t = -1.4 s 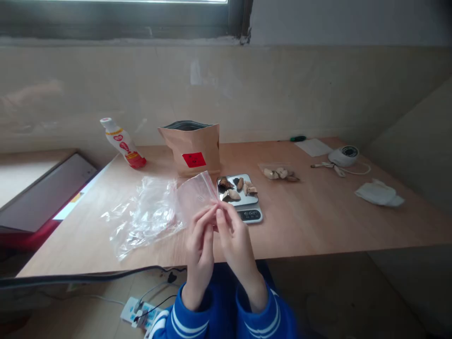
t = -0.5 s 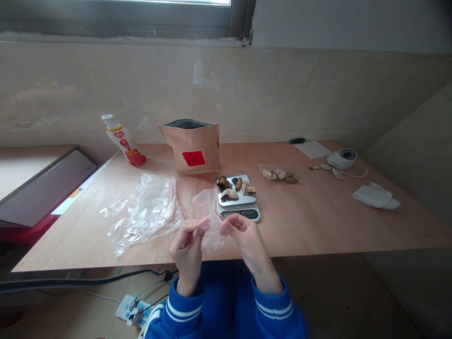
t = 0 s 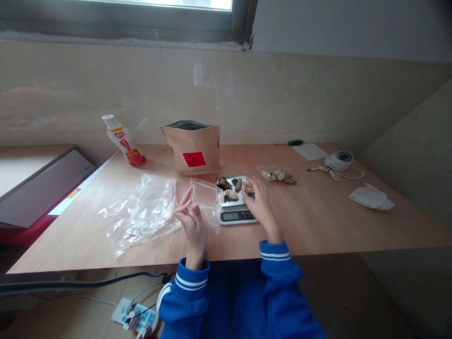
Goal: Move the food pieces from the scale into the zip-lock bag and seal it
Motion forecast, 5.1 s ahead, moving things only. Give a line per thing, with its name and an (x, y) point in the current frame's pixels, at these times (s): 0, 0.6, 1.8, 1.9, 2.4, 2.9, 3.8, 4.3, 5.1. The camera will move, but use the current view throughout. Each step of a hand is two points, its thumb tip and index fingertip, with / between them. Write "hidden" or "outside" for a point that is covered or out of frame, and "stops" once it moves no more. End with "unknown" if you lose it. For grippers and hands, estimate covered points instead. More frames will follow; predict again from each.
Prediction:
small clear zip-lock bag: (204, 203) (211, 207) (209, 208) (210, 208) (211, 209) (212, 211) (207, 219) (202, 210) (228, 223)
tan dried food piece: (249, 189) (214, 197) (206, 205) (206, 206) (206, 209) hidden hidden hidden hidden
pale food piece with dark cap: (231, 195) (231, 195) (231, 195) (230, 194) (224, 180) (212, 210) (206, 210) (203, 211) (227, 223)
dark dried food piece: (223, 184) (223, 184) (223, 184) (223, 184) (223, 184) (222, 185) (205, 198) (195, 203) (212, 222)
left hand: (196, 205)/(192, 207) (203, 210)/(198, 209) (198, 213)/(194, 212) (198, 213)/(194, 213) (200, 215)/(195, 215) (200, 217)/(189, 210) (197, 219)/(193, 214) (185, 226)/(190, 210) (200, 214)/(202, 215)
right hand: (244, 192)/(244, 180) (223, 192)/(220, 182) (230, 184)/(226, 180) (231, 190)/(228, 184) (233, 188)/(231, 175) (223, 189)/(218, 182) (206, 192)/(195, 184) (196, 227)/(212, 197) (253, 220)/(243, 212)

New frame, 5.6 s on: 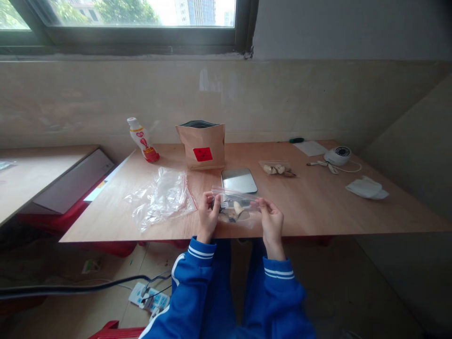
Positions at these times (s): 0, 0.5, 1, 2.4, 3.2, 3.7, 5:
pale food piece with dark cap: (237, 208) (236, 202) (241, 207) (248, 211) stops
right hand: (260, 198)/(256, 201) (266, 196)/(253, 195) (258, 200)/(254, 198) (266, 200)/(265, 199) (268, 201)/(267, 200) (266, 202)/(266, 201) (261, 202)/(261, 202)

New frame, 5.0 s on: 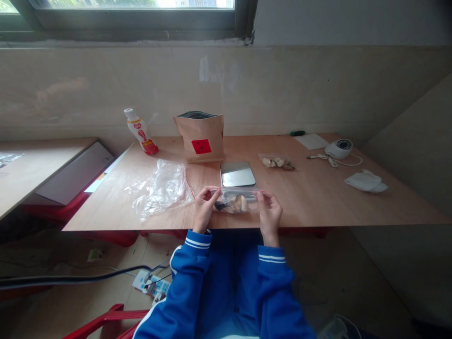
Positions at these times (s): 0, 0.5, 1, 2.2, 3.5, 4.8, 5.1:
small clear zip-lock bag: (236, 202) (235, 201) (235, 202) (231, 201) (227, 201) (224, 202) (224, 202)
right hand: (259, 193)/(259, 193) (252, 193)/(250, 193) (254, 193)/(252, 194) (243, 192)/(241, 192) (229, 194)/(228, 195) (225, 192)/(226, 196) (224, 192)/(224, 196)

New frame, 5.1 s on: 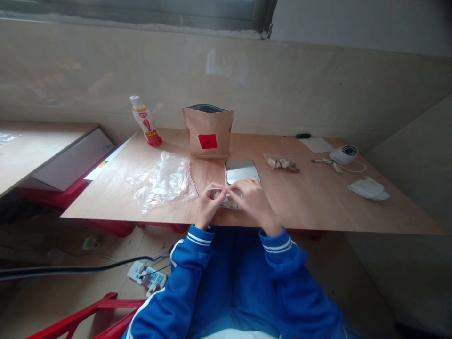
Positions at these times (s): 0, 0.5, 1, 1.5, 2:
right hand: (230, 189)/(230, 193) (232, 188)/(232, 192) (232, 193)/(232, 184) (238, 189)/(238, 194) (238, 189)/(239, 193)

